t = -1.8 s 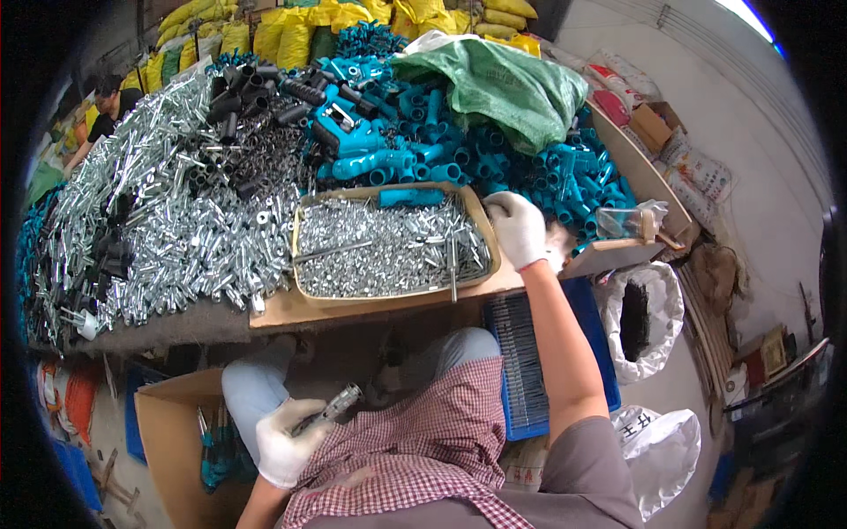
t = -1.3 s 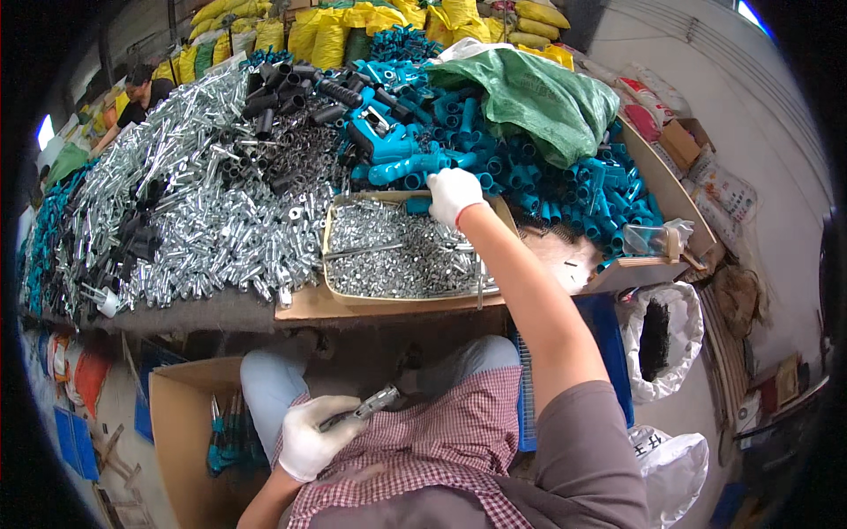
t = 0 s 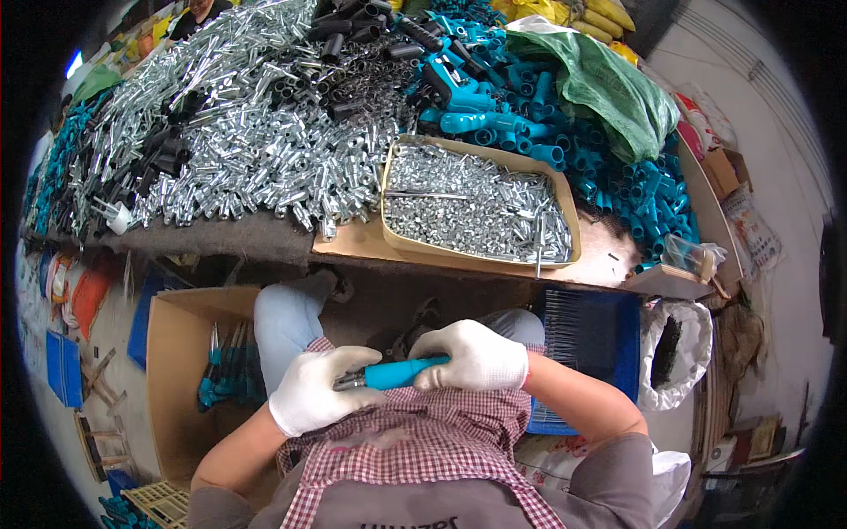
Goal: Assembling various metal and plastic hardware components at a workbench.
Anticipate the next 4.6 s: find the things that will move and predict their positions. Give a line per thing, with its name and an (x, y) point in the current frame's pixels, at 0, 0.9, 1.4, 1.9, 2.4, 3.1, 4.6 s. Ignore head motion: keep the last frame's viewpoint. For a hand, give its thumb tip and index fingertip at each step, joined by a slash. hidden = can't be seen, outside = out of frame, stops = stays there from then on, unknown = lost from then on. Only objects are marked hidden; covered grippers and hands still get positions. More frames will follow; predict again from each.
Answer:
teal plastic slotted sleeve: (404, 373) (425, 367) (424, 374) (418, 375) (404, 369) (369, 377) (388, 380)
small metal pin: hidden hidden hidden (483, 193) (508, 228) (387, 370) hidden
left hand: (380, 402)/(373, 358) (412, 399)/(412, 353) (414, 407)/(417, 367) (405, 408)/(409, 370) (393, 398)/(392, 359) (367, 397)/(368, 363) (381, 401)/(386, 368)
right hand: (423, 385)/(418, 360) (421, 324)/(404, 305) (491, 167)/(495, 165) (484, 197)/(482, 195) (511, 234)/(506, 222) (408, 368)/(405, 363) (400, 393)/(401, 375)

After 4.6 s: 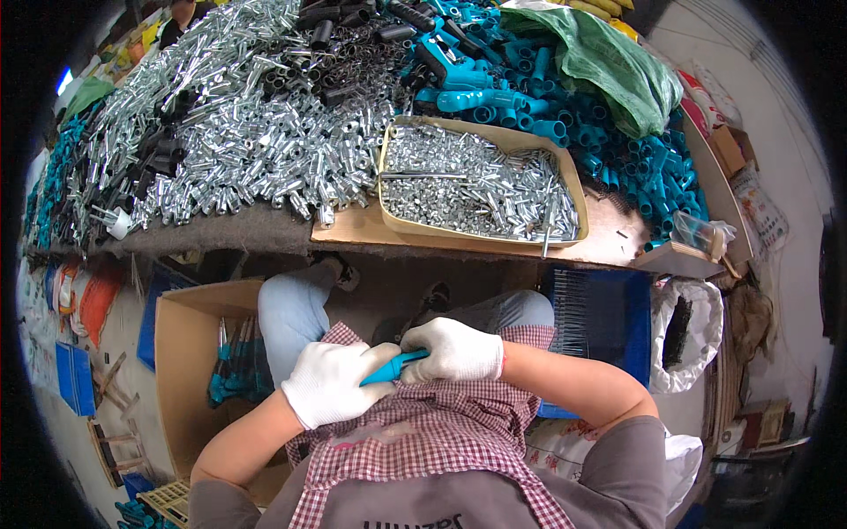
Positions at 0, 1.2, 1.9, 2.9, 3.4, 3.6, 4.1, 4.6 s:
metal barrel tube: hidden hidden hidden (336, 359) (342, 367) (336, 365) (234, 366) (236, 365)
teal plastic slotted sleeve: (393, 368) (385, 332) (373, 339) (356, 284) (367, 292) (349, 287) (208, 306) (226, 301)
left hand: (387, 390)/(391, 355) (371, 353)/(369, 287) (384, 354)/(374, 302) (346, 318)/(352, 287) (353, 324)/(358, 292) (336, 317)/(352, 286) (196, 324)/(225, 302) (213, 321)/(236, 298)
right hand: (406, 381)/(407, 362) (388, 316)/(383, 303) (406, 337)/(390, 313) (388, 279)/(399, 267) (373, 302)/(388, 286) (344, 294)/(353, 261) (186, 180)/(193, 161) (237, 185)/(259, 189)

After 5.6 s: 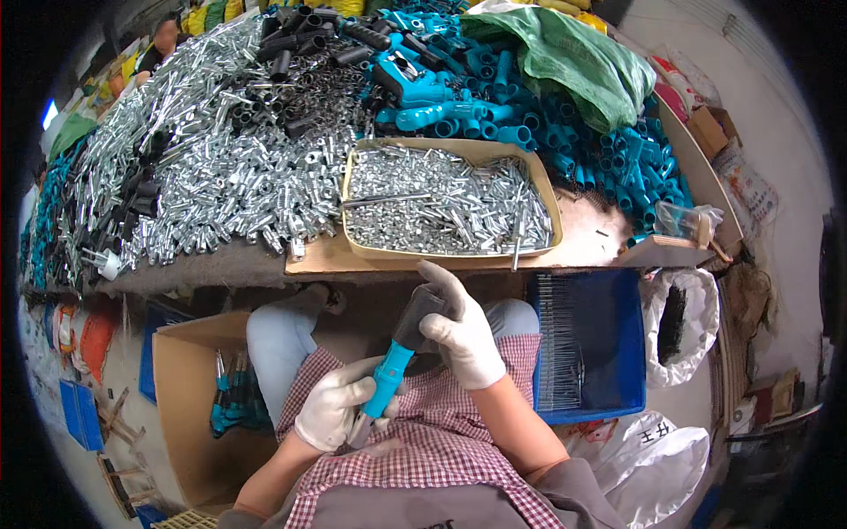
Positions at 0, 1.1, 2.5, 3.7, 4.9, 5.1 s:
metal barrel tube: (361, 428) (370, 431) (359, 410) (332, 424) (368, 418) hidden
teal plastic slotted sleeve: (388, 378) (395, 386) (388, 346) (374, 367) (366, 392) (365, 388)
black plastic grip sleeve: (420, 317) (427, 335) hidden (627, 232) stops
black plastic grip sleeve: hidden hidden hidden (428, 315) (385, 348) (378, 365)
left hand: (371, 378)/(394, 364) (380, 375)/(404, 369) (366, 361)/(387, 344) (354, 384)/(376, 372) (368, 370)/(385, 353) (394, 403)/(377, 338)
right hand: (426, 322)/(426, 265) (432, 341)/(425, 284) (431, 125)/(428, 121) (454, 288)/(435, 281) (391, 364)/(385, 304) (375, 370)/(386, 335)

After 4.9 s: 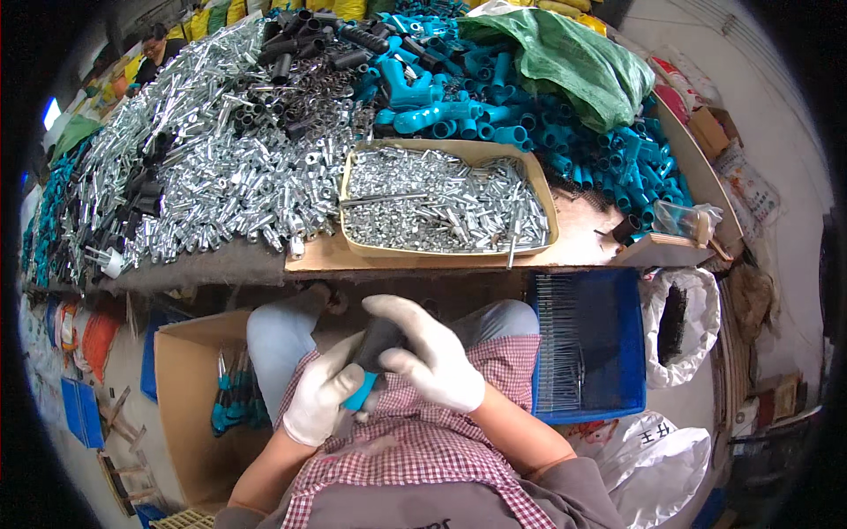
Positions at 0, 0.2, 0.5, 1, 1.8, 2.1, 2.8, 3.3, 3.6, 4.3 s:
teal plastic slotted sleeve: (359, 389) (358, 386) (382, 372) (387, 370) (389, 360) (370, 346) (321, 348) (303, 336) (299, 344) (334, 376)
black plastic grip sleeve: (377, 345) (370, 363) (393, 366) (397, 365) (399, 354) (381, 338) (333, 337) (312, 326) (308, 333) (351, 362)
dark coil spring: hidden hidden hidden hidden (595, 210) (409, 351) (363, 313) (338, 292) (332, 296) (375, 331)
teal and black pistol-grip handle: (405, 93) (405, 93) (405, 93) (405, 93) (405, 93) (405, 93) (405, 93) (405, 93) (407, 104) (406, 262)
left hand: (359, 366)/(378, 351) (385, 400)/(371, 336) (397, 392)/(387, 353) (407, 391)/(388, 350) (409, 381)/(391, 339) (395, 369)/(377, 324) (355, 367)/(330, 319) (330, 351)/(302, 311) (328, 363)/(298, 318) (367, 394)/(341, 342)
right hand: (384, 361)/(377, 302) (368, 367)/(378, 333) (478, 283)/(474, 272) (552, 188)/(562, 174) (597, 210)/(597, 200) (436, 349)/(425, 331) (351, 314)/(341, 300) (323, 248)/(311, 229) (431, 109)/(431, 102) (390, 314)/(383, 272)

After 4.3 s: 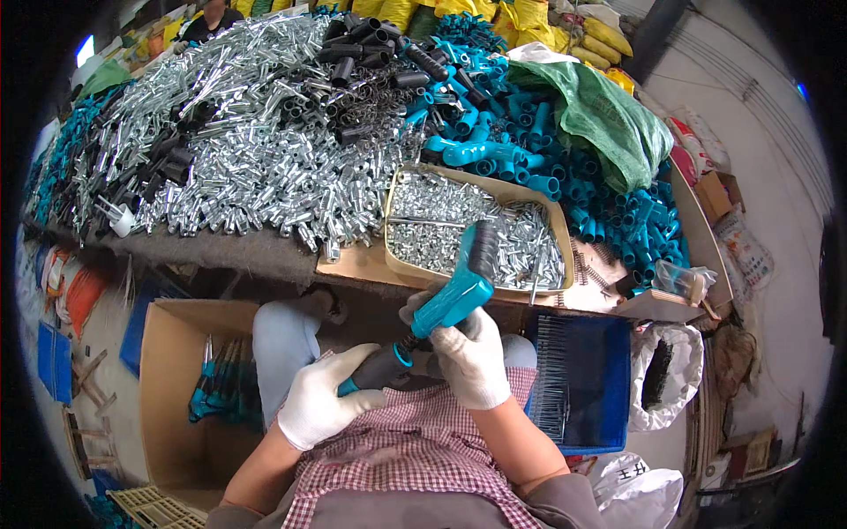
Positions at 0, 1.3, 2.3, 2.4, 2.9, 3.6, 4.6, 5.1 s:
metal barrel tube: hidden hidden hidden hidden hidden (384, 321) (377, 383) (381, 375)
teal plastic slotted sleeve: (360, 380) (341, 384) hidden hidden (348, 417) (402, 354) (412, 406) (415, 384)
black plastic grip sleeve: (380, 369) (366, 378) (360, 415) (328, 387) (370, 413) hidden hidden hidden
teal and black pistol-grip handle: (464, 284) (447, 379) (416, 412) (389, 373) (436, 398) (432, 415) (464, 428) (499, 384)
silver metal nozzle: hidden hidden hidden hidden hidden (323, 252) (344, 364) (337, 361)
left hand: (391, 401)/(372, 349) (355, 409)/(348, 370) (347, 413)/(349, 393) (346, 394)/(341, 373) (353, 420)/(348, 409) (335, 258)/(317, 243) (352, 410)/(380, 354) (347, 375)/(346, 346)
right hand: (441, 329)/(429, 290) (454, 359)/(422, 348) (432, 367)/(410, 345) (452, 349)/(419, 331) (430, 337)/(422, 332) (393, 367)/(389, 342) (400, 398)/(386, 403) (391, 396)/(396, 371)

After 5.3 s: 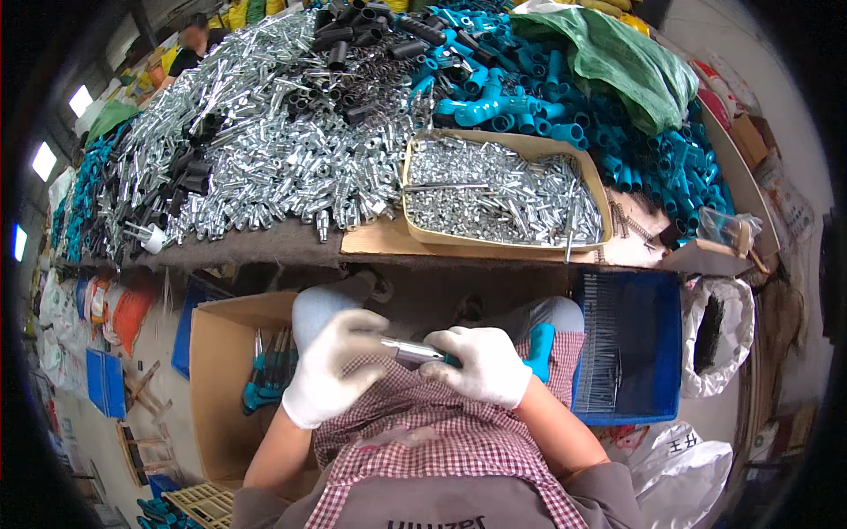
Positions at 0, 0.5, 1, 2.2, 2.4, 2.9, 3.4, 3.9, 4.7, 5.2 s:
metal barrel tube: (416, 352) (415, 352) hidden hidden hidden hidden (246, 306) (246, 356) (215, 329) (215, 329)
teal plastic slotted sleeve: (450, 358) (450, 360) (438, 319) (429, 352) (405, 351) (330, 343) (236, 326) (249, 369) (216, 342) (216, 342)
black plastic grip sleeve: hidden hidden (422, 334) (422, 362) (398, 361) (320, 357) (224, 345) (247, 385) (213, 354) (213, 354)
teal and black pistol-grip handle: (539, 354) (541, 351) (393, 366) hidden hidden hidden (207, 376) (244, 404) (208, 372) (208, 372)
silver metal nozzle: (388, 344) (380, 347) hidden hidden hidden hidden (246, 296) (244, 342) (217, 317) (217, 317)
left hand: (379, 363)/(387, 340) (380, 368)/(390, 355) (391, 398)/(397, 338) (436, 358)/(424, 348) (430, 358)/(422, 352) (434, 350)/(430, 341) (235, 398)/(229, 393) (261, 396)/(255, 400) outside (284, 481)/(320, 481)
right hand: (424, 371)/(431, 343) (427, 372)/(434, 342) (446, 302)/(438, 306) (428, 342)/(425, 344) (424, 325)/(424, 321) (427, 316)/(428, 315) (486, 320)/(476, 316) (465, 336)/(460, 328) (467, 335)/(460, 324) (464, 326)/(455, 316)

